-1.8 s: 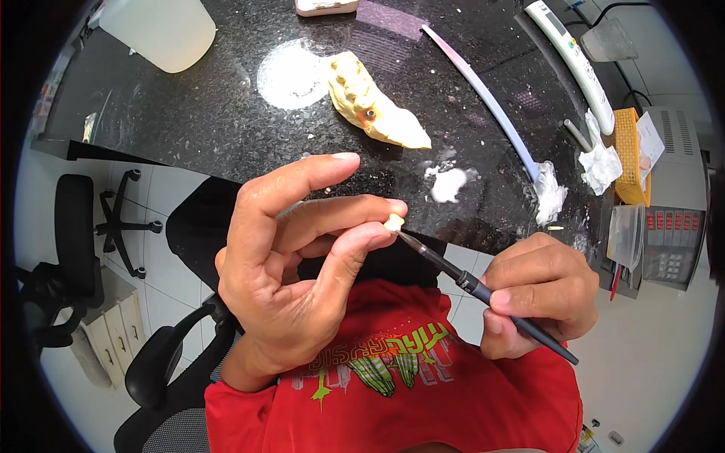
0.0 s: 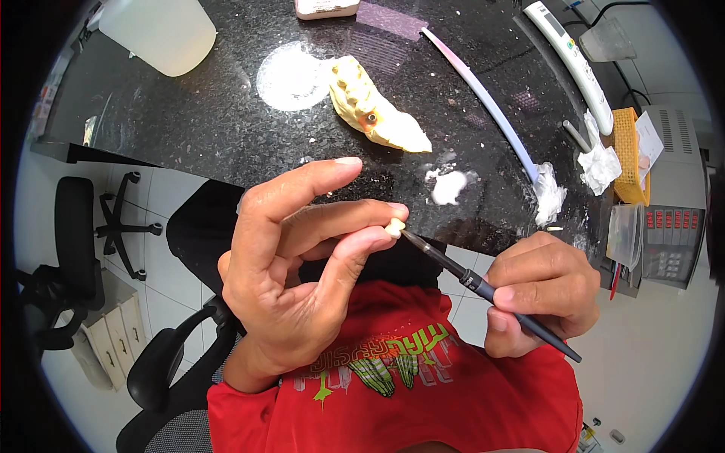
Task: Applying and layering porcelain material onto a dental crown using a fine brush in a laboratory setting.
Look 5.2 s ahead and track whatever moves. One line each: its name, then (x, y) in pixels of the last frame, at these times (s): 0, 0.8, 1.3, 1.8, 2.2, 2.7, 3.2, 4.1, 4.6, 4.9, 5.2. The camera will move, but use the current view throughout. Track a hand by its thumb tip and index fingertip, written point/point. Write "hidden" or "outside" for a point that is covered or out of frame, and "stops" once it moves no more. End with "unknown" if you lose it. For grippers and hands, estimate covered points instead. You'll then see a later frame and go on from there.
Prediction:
small ivory dental crown: (395, 228) (389, 226) (379, 244) (517, 259) (548, 259) (527, 254) (503, 249) (390, 234) (391, 234) (399, 233) (401, 233)
fine brush with dark handle: (489, 292) (486, 295) (640, 252) (633, 190) (616, 242) (616, 261) (651, 234) (537, 263) (537, 262) (497, 291) (491, 297)
crumpled white tissue: (599, 166) (599, 166) (599, 166) (605, 165) (534, 212) (523, 226) (582, 158) stops
left hand: (373, 221)/(335, 153) (369, 222)/(330, 154) (366, 234)/(313, 165) (501, 251)/(499, 176) (557, 259)/(522, 164) (552, 261)/(515, 157) (493, 248)/(465, 166) (380, 226)/(320, 156) (379, 227)/(322, 159) (389, 231)/(326, 159) (393, 231)/(325, 156)
right hand: (476, 299)/(502, 296) (475, 299)/(499, 294) (647, 208)/(654, 186) (617, 165)/(622, 167) (580, 225)/(584, 217) (560, 274)/(566, 253) (670, 185)/(658, 148) (510, 250)/(528, 241) (512, 262)/(532, 248) (482, 306)/(507, 292) (471, 310)/(502, 298)

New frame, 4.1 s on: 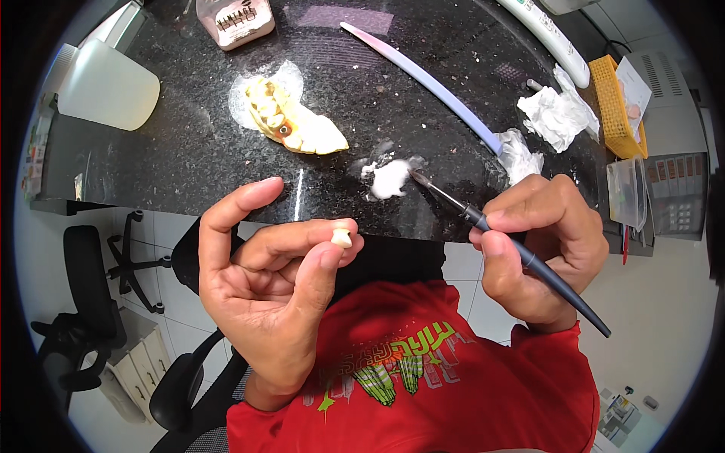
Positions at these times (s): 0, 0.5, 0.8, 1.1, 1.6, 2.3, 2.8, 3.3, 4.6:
small ivory dental crown: (341, 238) (341, 239) (346, 237) (347, 236) (346, 237) (347, 237) (350, 239) (352, 236) (395, 243)
fine brush with dark handle: (512, 245) (510, 244) (460, 283) (456, 290) (457, 293) (457, 291) (461, 290) (460, 291) (587, 155)
crumpled white tissue: (554, 117) (554, 117) (554, 117) (554, 117) (554, 117) (554, 117) (554, 117) (554, 117) (537, 113)
left hand: (325, 233)/(265, 176) (325, 234)/(266, 178) (332, 237)/(270, 177) (335, 236)/(269, 175) (334, 240)/(267, 175) (335, 240)/(262, 171) (338, 239)/(263, 169) (335, 234)/(270, 168) (379, 248)/(309, 176)
right hand: (479, 235)/(497, 221) (483, 247)/(501, 229) (449, 300)/(466, 284) (440, 306)/(464, 292) (438, 311)/(462, 295) (436, 304)/(460, 290) (445, 305)/(469, 292) (445, 304)/(467, 294) (541, 149)/(551, 117)

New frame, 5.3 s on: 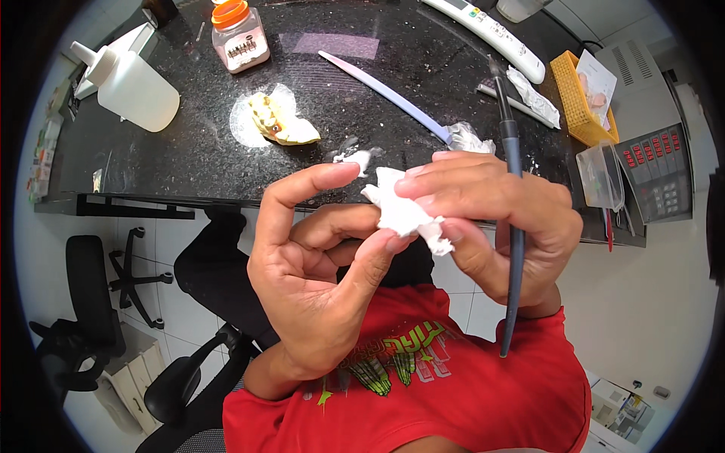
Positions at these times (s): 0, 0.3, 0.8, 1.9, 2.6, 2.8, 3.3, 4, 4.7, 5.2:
small ivory dental crown: (373, 216) (378, 217) (388, 219) (388, 210) (390, 206) (380, 205) (299, 195) (301, 214) (311, 207) (319, 204)
fine brush with dark handle: (515, 198) (503, 203) (568, 194) (509, 192) (485, 190) (481, 188) (457, 194) (466, 206) (462, 206) (417, 238)
crumpled white tissue: (404, 211) (395, 221) (483, 60) stops
left hand: (392, 229)/(335, 160) (386, 233)/(335, 161) (377, 228)/(351, 176) (370, 218)/(352, 168) (386, 211)/(374, 207) (375, 204)/(356, 197) (292, 207)/(284, 178) (306, 220)/(290, 197) (305, 215)/(298, 192) (312, 216)/(304, 189)
right hand: (439, 231)/(432, 208) (426, 236)/(422, 218) (485, 191)/(520, 99) (392, 227)/(427, 135) (392, 222)/(399, 119) (384, 228)/(405, 111) (433, 202)/(421, 168) (433, 203)/(448, 188) (432, 211)/(445, 191) (407, 256)/(424, 232)

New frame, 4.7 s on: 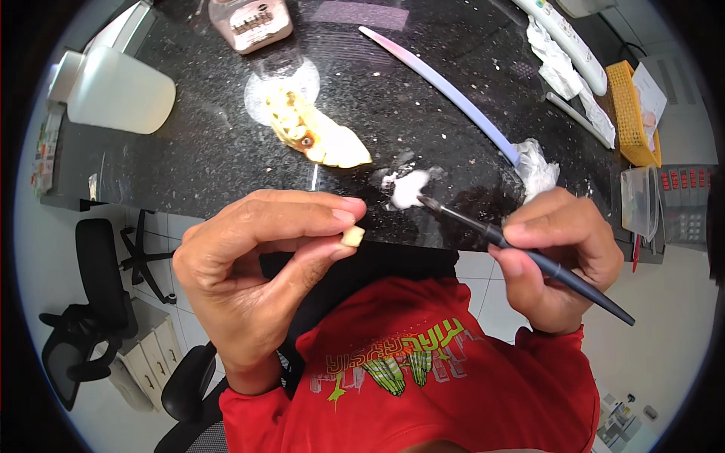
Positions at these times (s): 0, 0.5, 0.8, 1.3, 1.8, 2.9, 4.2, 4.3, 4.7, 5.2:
small ivory dental crown: (352, 237) (364, 235) (367, 236) (371, 237) (358, 235) hidden hidden (369, 235) stops
fine brush with dark handle: (528, 253) (479, 292) (477, 292) (479, 293) (529, 249) (478, 288) (476, 290) (476, 292) (478, 290) (501, 288)
left hand: (343, 242)/(337, 220) (352, 245)/(346, 219) (356, 243)/(349, 219) (361, 242)/(354, 217) (346, 242)/(339, 214) unknown
right hand: (493, 250)/(513, 233) (462, 303)/(491, 294) (460, 304)/(487, 294) (470, 307)/(492, 297) (514, 250)/(520, 233) (467, 297)/(491, 296) (465, 300)/(489, 296) (465, 305)/(486, 302) (469, 299)/(492, 296) (498, 297)/(521, 283)

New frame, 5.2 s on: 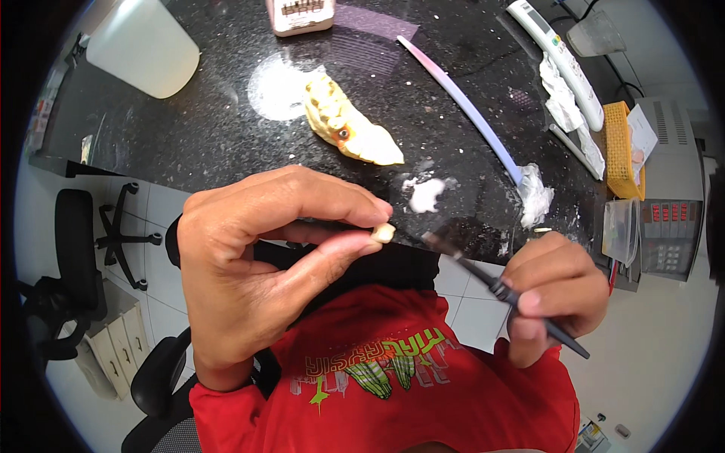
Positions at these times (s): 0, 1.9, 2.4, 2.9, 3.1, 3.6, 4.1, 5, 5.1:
small ivory dental crown: (383, 233) hidden hidden hidden hidden (390, 235) (398, 235) (413, 236) (433, 236)
fine brush with dark handle: (506, 293) (488, 291) (488, 292) (483, 293) (482, 295) (486, 290) (487, 291) (608, 144) (640, 165)
right hand: (502, 303)/(526, 289) (482, 305)/(507, 298) (483, 305)/(508, 298) (473, 307)/(500, 299) (473, 310)/(500, 301) (477, 302)/(503, 296) (482, 305)/(505, 297) (585, 114)/(591, 107) (602, 124)/(609, 113)

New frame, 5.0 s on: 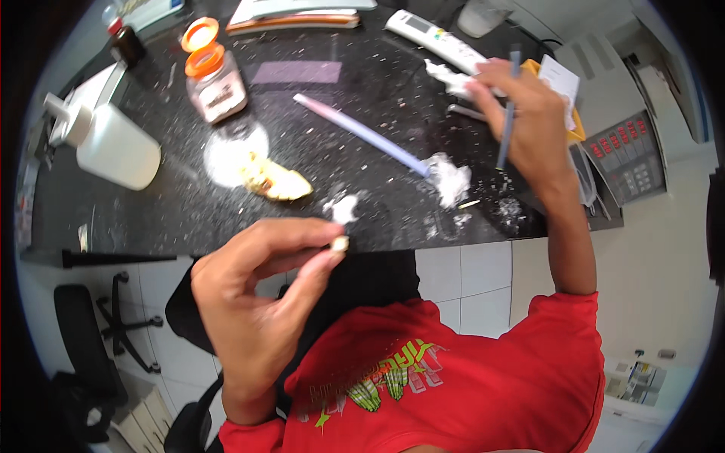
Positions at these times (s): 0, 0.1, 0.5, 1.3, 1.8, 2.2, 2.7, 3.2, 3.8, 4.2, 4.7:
small ivory dental crown: (340, 243) (357, 239) (353, 234) (348, 233) (307, 266) (307, 261) (316, 273) (317, 272) (325, 267) stops
fine brush with dark handle: (510, 104) (538, 107) (450, 177) (495, 165) (564, 154) (463, 228) (456, 222) (453, 225) (417, 276) (417, 285) (419, 284)
crumpled white tissue: (455, 79) (454, 78) (345, 185) (372, 189) (477, 113) stops
left hand: (329, 251)/(326, 231) (346, 246)/(344, 226) (344, 242)/(341, 226) (341, 242)/(336, 226) (300, 279)/(301, 255) (301, 278)/(305, 253) (312, 284)/(313, 260) (312, 283)/(313, 259) (321, 278)/(318, 253) (324, 278)/(320, 256) (327, 277)/(322, 257)
right hand: (478, 89)/(484, 80) (486, 90)/(491, 77) (393, 208)/(392, 195) (415, 180)/(405, 162) (635, 205)/(541, 91) (439, 227)/(423, 192) (425, 221)/(434, 207) (425, 227)/(434, 213) (419, 293)/(413, 275) (413, 306)/(418, 283) (414, 302)/(421, 281)

